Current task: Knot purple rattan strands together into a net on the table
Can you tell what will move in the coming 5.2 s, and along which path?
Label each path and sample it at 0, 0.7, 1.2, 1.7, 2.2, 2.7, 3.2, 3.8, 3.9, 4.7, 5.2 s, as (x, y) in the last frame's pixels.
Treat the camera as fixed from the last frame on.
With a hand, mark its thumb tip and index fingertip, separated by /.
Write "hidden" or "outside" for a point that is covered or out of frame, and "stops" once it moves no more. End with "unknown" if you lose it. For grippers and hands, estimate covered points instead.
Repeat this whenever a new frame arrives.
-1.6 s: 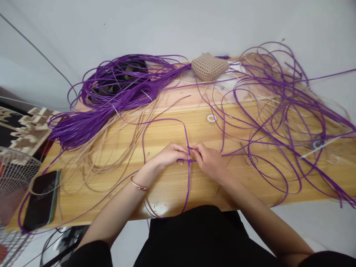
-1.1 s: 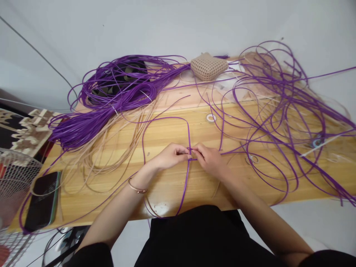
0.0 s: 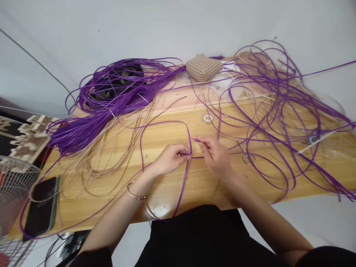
left hand: (190, 157)/(191, 158) (190, 154)/(192, 146) (187, 152)/(189, 148) (190, 152)/(192, 147) (191, 153)/(194, 147) (191, 153)/(197, 145) (192, 155)/(197, 144) (193, 153)/(194, 144) (193, 155)/(192, 142) (196, 156)/(195, 152) (193, 158)/(195, 153)
right hand: (200, 143)/(197, 141) (193, 147)/(193, 147) (192, 153)/(189, 155) (195, 150)/(192, 151) (197, 150)/(195, 149) (197, 151)/(193, 150) (198, 153)/(192, 153) (197, 157)/(191, 148) (197, 157)/(190, 147) (196, 154)/(193, 153) (196, 157)/(192, 153)

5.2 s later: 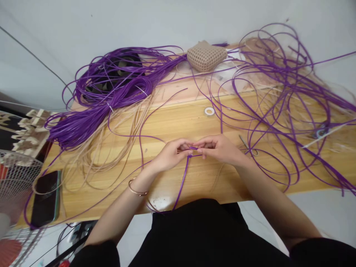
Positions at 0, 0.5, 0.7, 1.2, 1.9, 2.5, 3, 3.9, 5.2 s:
knotted purple rattan strands: (191, 151) (189, 152) (189, 151) (192, 148) (195, 144) (196, 143) (197, 145) (199, 143) (195, 142)
left hand: (194, 152)/(195, 147) (193, 154)/(194, 145) (190, 153)/(194, 144) (188, 143)/(189, 144) (198, 150)/(197, 148) (197, 148)/(198, 149) (199, 151)/(199, 150) (200, 152)/(199, 151) (196, 145)/(196, 147)
right hand: (196, 151)/(192, 147) (191, 150)/(185, 148) (191, 149)/(186, 147) (197, 145)/(190, 141) (201, 139)/(194, 135) (200, 145)/(198, 140) (201, 153)/(200, 142) (201, 150)/(199, 138) (197, 149)/(193, 141)

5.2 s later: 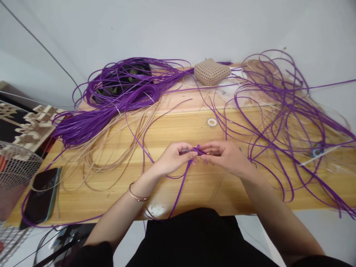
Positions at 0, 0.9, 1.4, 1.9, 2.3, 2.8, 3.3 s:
knotted purple rattan strands: (198, 151) (195, 149) (194, 145) (195, 143) (196, 144) (194, 141) (190, 139)
left hand: (199, 154)/(199, 156) (196, 152)/(195, 149) (197, 148)/(192, 145) (200, 147)/(193, 144) (197, 148)/(193, 145) (197, 145)/(194, 140) (194, 141)/(192, 137)
right hand: (199, 158)/(195, 150) (194, 155)/(197, 153) (199, 152)/(197, 152) (204, 147)/(202, 148) (197, 148)/(193, 152) (196, 147)/(194, 149) (192, 156)/(193, 159)

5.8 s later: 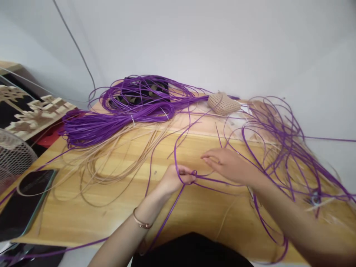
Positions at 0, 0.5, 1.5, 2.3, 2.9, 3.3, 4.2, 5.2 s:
knotted purple rattan strands: (194, 175) (198, 177) (197, 176) (199, 177) (201, 176) (199, 173) (201, 179) (206, 178)
left hand: (199, 180)/(197, 175) (206, 181)/(200, 176) (203, 194)/(201, 175) (204, 183)/(202, 176) (204, 178)/(201, 172) (203, 175)/(200, 170) (205, 179)/(202, 174) (212, 187)/(206, 179)
right hand: (205, 156)/(202, 160) (198, 175)/(195, 173) (201, 171)/(197, 172) (202, 174)/(197, 174) (202, 181)/(200, 171) (197, 192)/(199, 179) (206, 176)/(202, 175) (208, 171)/(205, 170)

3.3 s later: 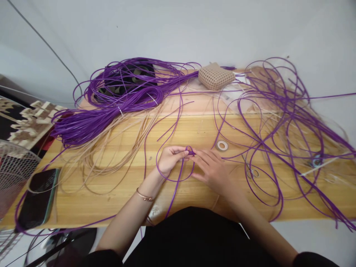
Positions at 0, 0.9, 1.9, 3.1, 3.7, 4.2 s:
knotted purple rattan strands: (190, 152) (192, 157) (196, 156) (191, 149) (192, 153) (192, 153)
left hand: (193, 153)/(192, 149) (196, 157)/(194, 153) (202, 163)/(197, 156) (196, 152)/(191, 147) (197, 156)/(193, 152) (198, 158)/(194, 153)
right hand: (189, 170)/(191, 158) (196, 154)/(193, 154) (198, 148)/(195, 148) (199, 161)/(194, 159) (197, 151)/(195, 152) (195, 151)/(193, 150)

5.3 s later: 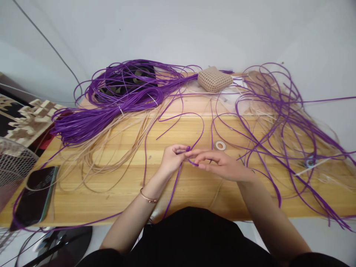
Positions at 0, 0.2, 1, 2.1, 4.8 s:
left hand: (193, 153)/(189, 149) (195, 154)/(191, 150) (192, 154)/(192, 149) (195, 160)/(195, 157) (194, 156)/(189, 153)
right hand: (200, 165)/(195, 168) (196, 156)/(193, 156) (192, 152)/(192, 146) (185, 147)/(189, 155) unknown

